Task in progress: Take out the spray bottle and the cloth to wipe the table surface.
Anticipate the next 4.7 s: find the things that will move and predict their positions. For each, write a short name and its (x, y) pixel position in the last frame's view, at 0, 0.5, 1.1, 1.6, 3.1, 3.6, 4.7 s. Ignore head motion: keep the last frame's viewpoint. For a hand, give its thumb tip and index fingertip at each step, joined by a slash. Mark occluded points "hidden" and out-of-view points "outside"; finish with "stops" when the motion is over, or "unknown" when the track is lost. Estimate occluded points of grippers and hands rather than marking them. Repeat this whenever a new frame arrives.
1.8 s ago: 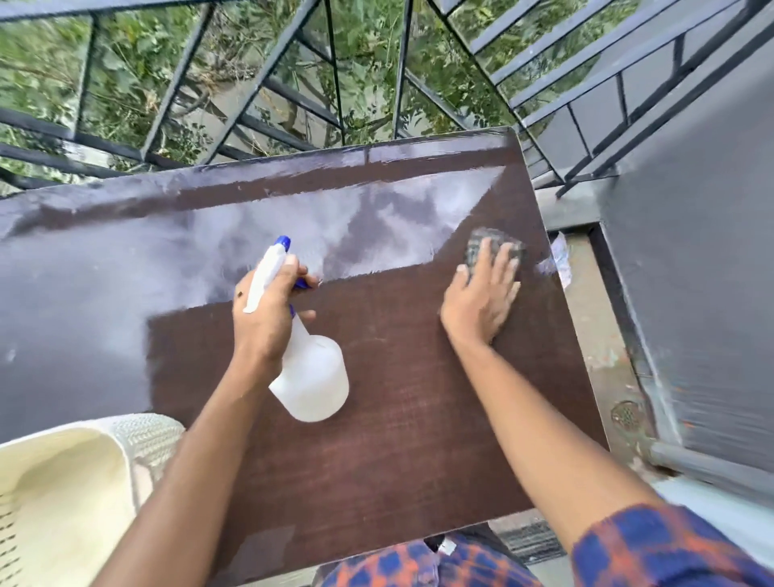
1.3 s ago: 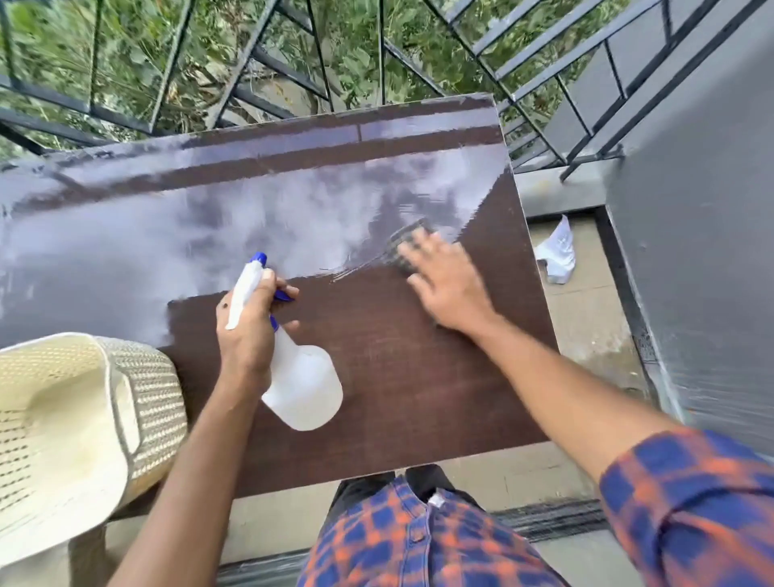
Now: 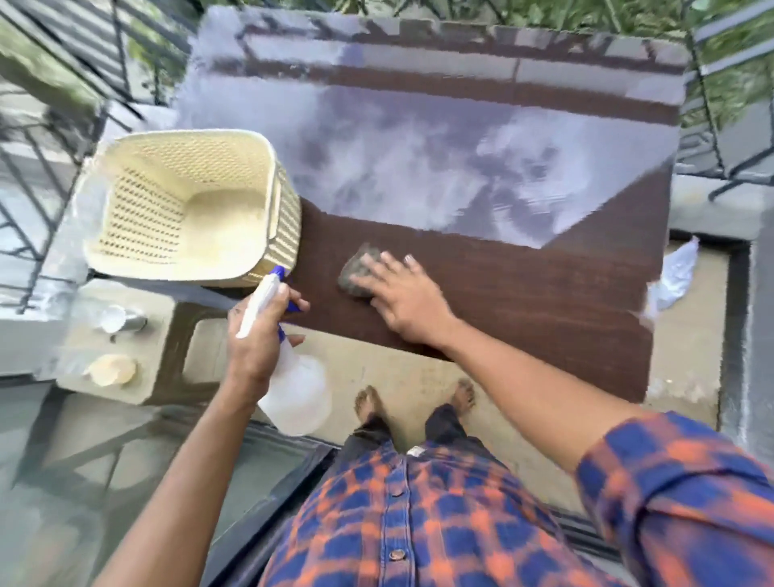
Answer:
white spray bottle with blue nozzle: (288, 366) (252, 378) (245, 342) (273, 211) (327, 180) (249, 243) (202, 209)
dark checkered cloth: (365, 274) (327, 317) (350, 266) (359, 194) (402, 151) (375, 294) (286, 240)
left hand: (286, 283)/(302, 298) (201, 309)/(221, 318) (152, 264)/(175, 278) (147, 47)/(176, 74) outside/(277, 18) (126, 103)/(140, 129) (148, 169)/(129, 148)
right hand: (379, 304)/(359, 278) (321, 342)/(297, 327) (333, 293)/(314, 270) (353, 209)/(330, 189) (385, 163)/(382, 130) (348, 316)/(339, 286) (235, 217)/(246, 191)

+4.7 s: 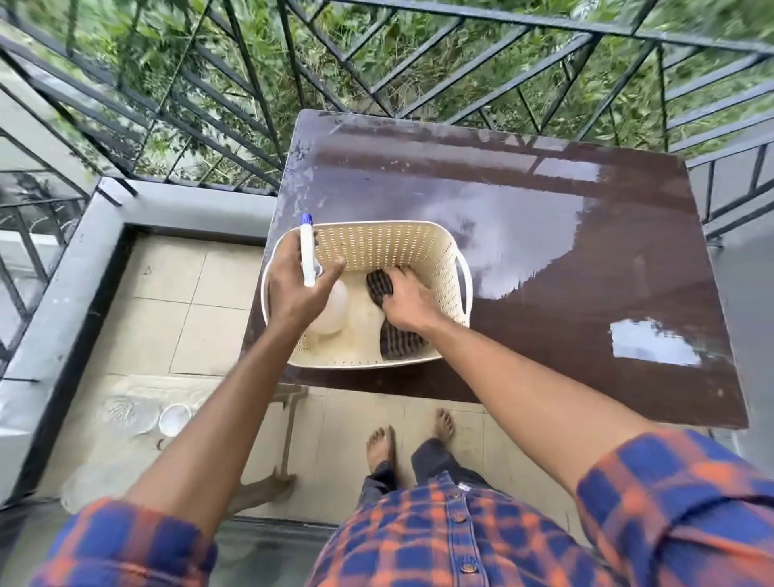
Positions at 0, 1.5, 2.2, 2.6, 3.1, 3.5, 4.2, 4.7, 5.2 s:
white spray bottle with blue nozzle: (322, 290) (623, 334) (623, 334) (623, 334) (628, 336) (671, 327) (669, 260) (408, 381) (338, 380)
dark checkered cloth: (393, 315) (692, 366) (692, 366) (692, 366) (679, 351) (689, 354) (720, 278) (512, 291) (507, 344)
cream plastic basket: (366, 294) (492, 285) (662, 342) (663, 347) (636, 355) stops
left hand: (343, 260)/(318, 241) (406, 284)/(403, 292) (628, 339)/(631, 348) (648, 352)/(628, 309) (697, 348)/(645, 306) (743, 326)/(716, 308) outside/(729, 185) (427, 317)/(413, 316) (337, 311)/(345, 320)
right hand: (389, 299)/(386, 272) (584, 297)/(585, 280) outside outside (658, 370)/(682, 337) (670, 347)/(682, 337) (708, 276)/(704, 254) (524, 315)/(515, 284) (491, 353)/(503, 324)

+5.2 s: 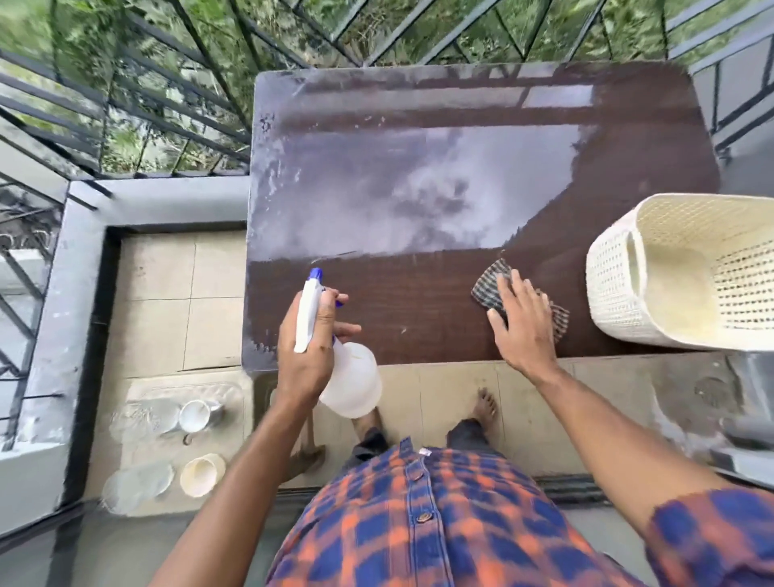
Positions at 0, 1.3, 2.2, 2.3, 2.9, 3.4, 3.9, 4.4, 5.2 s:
white spray bottle with blue nozzle: (341, 361) (217, 435) (208, 432) (204, 431) (200, 386) (211, 343) (226, 304) (207, 296) (217, 280)
dark checkered cloth: (510, 298) (282, 341) (299, 308) (302, 272) (374, 243) (352, 263) (288, 272) (261, 235) (313, 239)
left hand: (326, 293)/(337, 300) (181, 363)/(205, 377) (163, 359)/(188, 371) (159, 356)/(185, 368) (168, 305)/(189, 320) (194, 247)/(209, 264) (211, 209)/(221, 217) (185, 200)/(202, 215) (204, 185)/(218, 200)
right hand: (495, 309)/(504, 278) (287, 358)/(274, 328) (311, 320)/(291, 296) (306, 287)/(295, 258) (371, 260)/(376, 230) (356, 285)/(346, 256) (295, 292)/(269, 269) (262, 256)/(244, 228) (318, 258)/(302, 235)

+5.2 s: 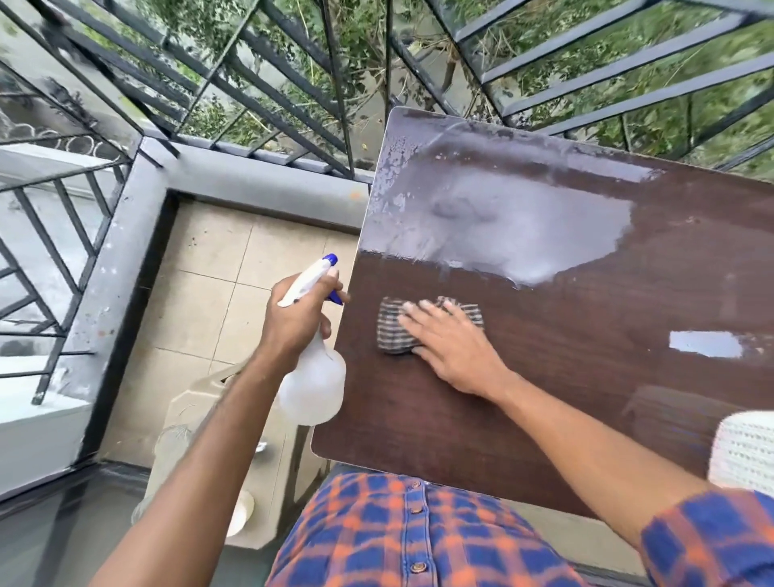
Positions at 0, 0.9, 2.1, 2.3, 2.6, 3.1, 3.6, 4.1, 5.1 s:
white spray bottle with blue nozzle: (312, 361) (381, 394) (320, 476) (270, 491) (231, 499) (256, 450) (317, 357) (335, 314) (340, 219)
dark checkered cloth: (417, 324) (579, 303) (500, 433) (335, 424) (322, 399) (360, 388) (391, 231) (406, 197) (430, 131)
left hand: (331, 269)/(339, 282) (419, 308)/(418, 327) (353, 395)/(356, 406) (299, 407)/(305, 407) (252, 412)/(263, 410) (272, 366)/(281, 369) (328, 267)/(328, 268) (349, 223)/(351, 227) (359, 137)/(364, 150)
right hand: (418, 347)/(405, 315) (569, 318)/(580, 290) (473, 445)/(511, 422) (327, 452)/(337, 408) (327, 424)/(317, 382) (339, 419)/(331, 376) (371, 250)/(367, 214) (382, 207)/(384, 171) (407, 139)/(411, 106)

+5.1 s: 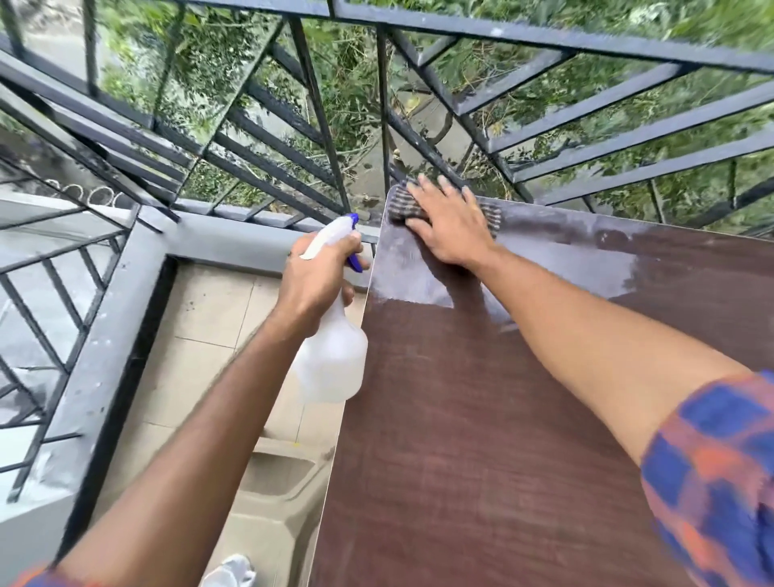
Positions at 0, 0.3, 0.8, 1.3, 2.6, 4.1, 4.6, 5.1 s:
white spray bottle with blue nozzle: (331, 332) (339, 314) (365, 312) (439, 326) (514, 438) (394, 449) (330, 382) (380, 335)
dark checkered cloth: (435, 209) (423, 241) (442, 212) (675, 247) (706, 324) (450, 354) (386, 200) (625, 226)
left hand: (352, 236)/(358, 250) (362, 216)/(366, 230) (394, 219)/(397, 232) (477, 233)/(479, 239) (534, 330)/(538, 328) (407, 340)/(404, 325) (343, 286)/(354, 277) (401, 246)/(409, 258)
right hand: (409, 220)/(412, 184) (400, 261)/(395, 222) (419, 222)/(426, 185) (646, 226)/(680, 210) (681, 325)/(704, 299) (450, 389)/(450, 342) (386, 221)/(387, 185) (608, 236)/(640, 215)

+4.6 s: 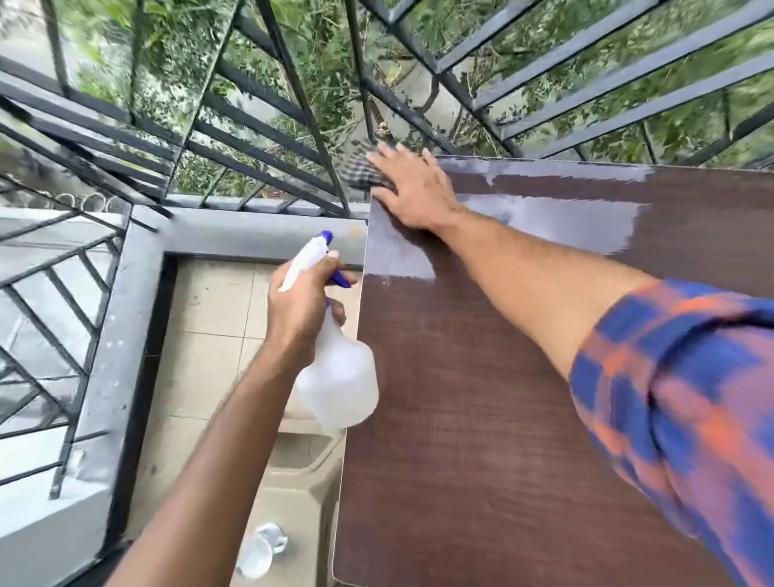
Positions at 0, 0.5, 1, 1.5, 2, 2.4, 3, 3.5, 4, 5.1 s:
white spray bottle with blue nozzle: (334, 351) (378, 302) (504, 295) (611, 319) (600, 377) (517, 413) (361, 416) (298, 406) (323, 355) (453, 500)
dark checkered cloth: (373, 169) (617, 171) (567, 190) outside outside (530, 351) (403, 367) (367, 324) (381, 170) (691, 312)
left hand: (337, 258)/(346, 247) (390, 213)/(399, 223) (535, 208)/(540, 212) (640, 229)/(657, 245) (628, 275)/(660, 298) (541, 305)/(569, 324) (369, 317)/(368, 306) (297, 316)/(305, 312) (320, 264)/(330, 256) (468, 387)/(475, 385)
right hand: (375, 191)/(372, 154) (600, 183)/(632, 159) (570, 210)/(576, 174) outside outside (531, 377)/(526, 333) (410, 391)/(392, 356) (383, 332)/(358, 310) (392, 190)/(381, 158) (672, 329)/(710, 297)

